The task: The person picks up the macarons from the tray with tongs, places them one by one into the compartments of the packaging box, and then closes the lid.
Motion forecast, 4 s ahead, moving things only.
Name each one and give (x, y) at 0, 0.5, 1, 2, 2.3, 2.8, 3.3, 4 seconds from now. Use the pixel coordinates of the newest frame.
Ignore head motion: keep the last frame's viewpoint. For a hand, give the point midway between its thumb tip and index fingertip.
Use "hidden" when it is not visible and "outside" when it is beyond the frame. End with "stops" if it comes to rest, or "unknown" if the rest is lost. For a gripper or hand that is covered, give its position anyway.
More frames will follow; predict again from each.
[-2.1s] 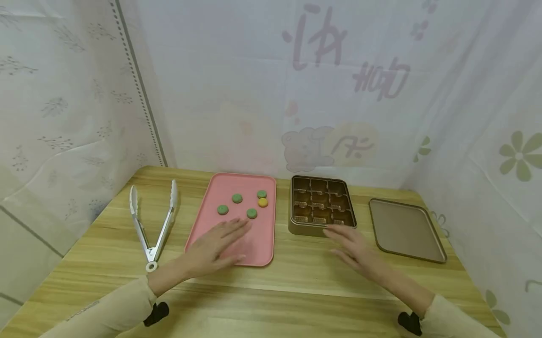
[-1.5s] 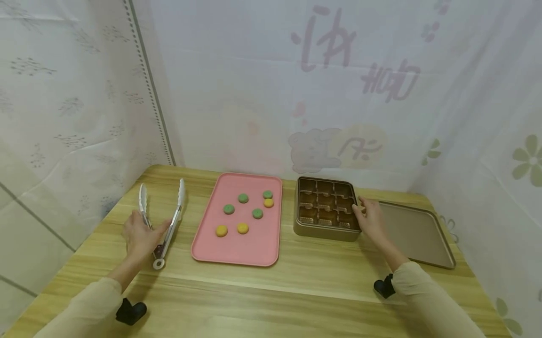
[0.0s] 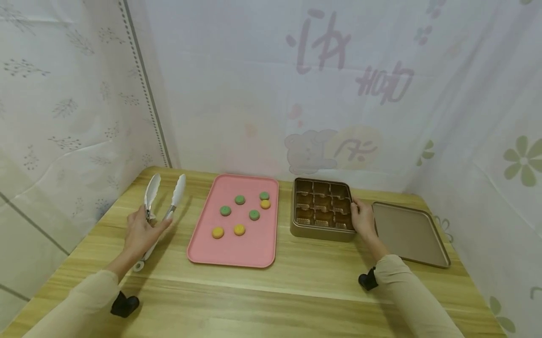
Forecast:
metal tongs with white tips: (159, 216) (171, 218) (175, 241) (173, 250) (173, 250) (174, 249) (174, 249) (210, 229)
yellow macaron: (218, 232) (218, 232) (218, 232) (218, 232) (218, 232) (218, 232) (219, 231) (252, 210)
left hand: (152, 213) (162, 219) (172, 240) (172, 252) (174, 250) (174, 250) (175, 249) (209, 230)

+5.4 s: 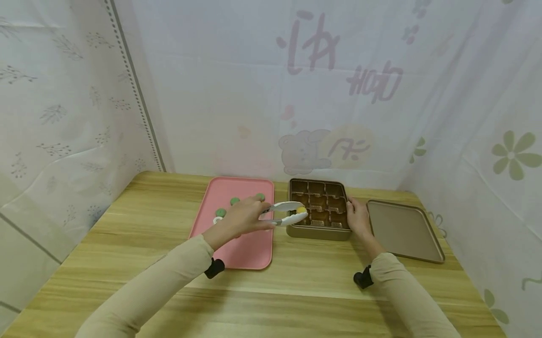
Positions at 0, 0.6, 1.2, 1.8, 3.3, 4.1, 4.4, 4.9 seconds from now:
metal tongs with white tips: (267, 216) (270, 215) (270, 214) (239, 222) (192, 250) (193, 249) (195, 246) (227, 230)
yellow macaron: (301, 210) (302, 212) (300, 217) (299, 221) stops
yellow macaron: (235, 232) (235, 232) (235, 232) (235, 232) (235, 232) (236, 231) (238, 226) (267, 212)
left hand: (267, 220) (268, 221) (267, 222) (240, 226) (192, 250) (193, 250) (197, 246) (227, 231)

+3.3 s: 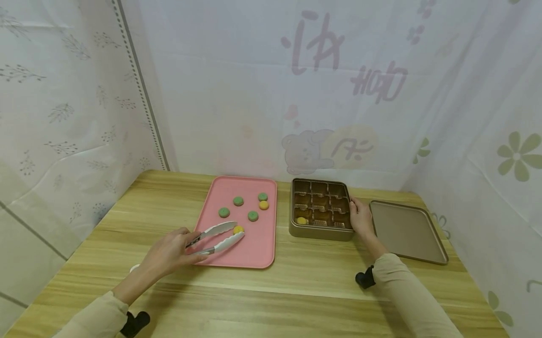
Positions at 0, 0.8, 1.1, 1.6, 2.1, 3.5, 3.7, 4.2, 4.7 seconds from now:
metal tongs with white tips: (196, 248) (196, 247) (199, 244) (230, 229) (268, 218) (294, 217) (294, 217) (293, 217) (284, 218)
yellow macaron: (238, 230) (239, 229) (241, 225) (270, 211) (305, 206) (325, 214) (324, 213) (322, 218) (320, 223)
left hand: (195, 248) (196, 248) (201, 244) (231, 230) (267, 221) (291, 225) (290, 225) (290, 226) (282, 221)

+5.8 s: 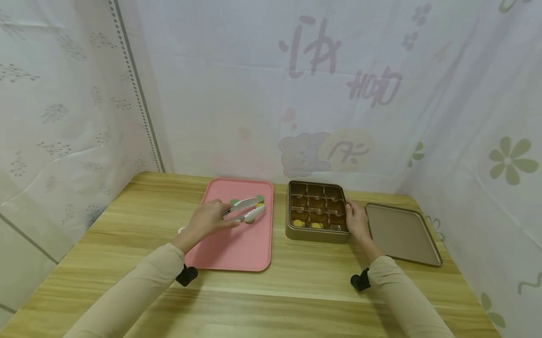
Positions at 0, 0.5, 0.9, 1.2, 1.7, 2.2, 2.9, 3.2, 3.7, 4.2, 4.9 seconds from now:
metal tongs with white tips: (229, 216) (231, 215) (233, 215) (233, 216) (231, 216) (232, 217) (233, 218) (233, 218) (237, 215) (265, 210) (300, 220)
yellow macaron: (260, 206) (260, 206) (260, 207) (260, 207) (260, 210) (261, 211) (261, 212) (262, 211) (269, 202) (298, 196) (333, 211)
left hand: (225, 223) (228, 221) (229, 222) (229, 223) (227, 224) (229, 226) (228, 227) (229, 227) (233, 222) (263, 216) (300, 221)

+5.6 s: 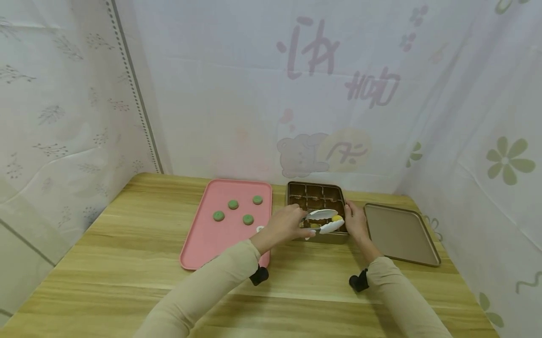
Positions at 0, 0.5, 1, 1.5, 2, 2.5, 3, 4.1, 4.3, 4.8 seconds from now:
metal tongs with white tips: (308, 224) (307, 224) (302, 224) (264, 230) (208, 233) (184, 235) (184, 234) (186, 231) (191, 226) (223, 213)
green macaron: (218, 216) (218, 216) (218, 216) (218, 216) (218, 216) (218, 216) (218, 216) (220, 213) (225, 206) (256, 194)
left hand: (304, 228) (305, 228) (299, 228) (263, 234) (206, 235) (181, 238) (182, 238) (184, 233) (189, 227) (221, 220)

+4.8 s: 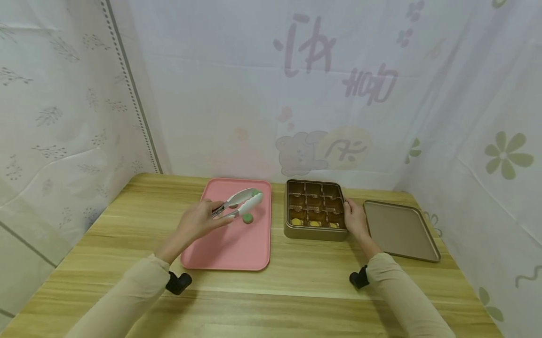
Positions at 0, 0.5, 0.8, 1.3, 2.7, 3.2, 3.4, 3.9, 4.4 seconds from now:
metal tongs with white tips: (222, 212) (252, 207) (261, 205) (267, 208) (216, 224) (212, 233) (213, 231) stops
green macaron: (255, 192) (284, 189) (291, 191) (297, 196) (295, 207) stops
left hand: (220, 219) (251, 211) (259, 212) (264, 215) (216, 228) (208, 239) (210, 239) (211, 236) (213, 233)

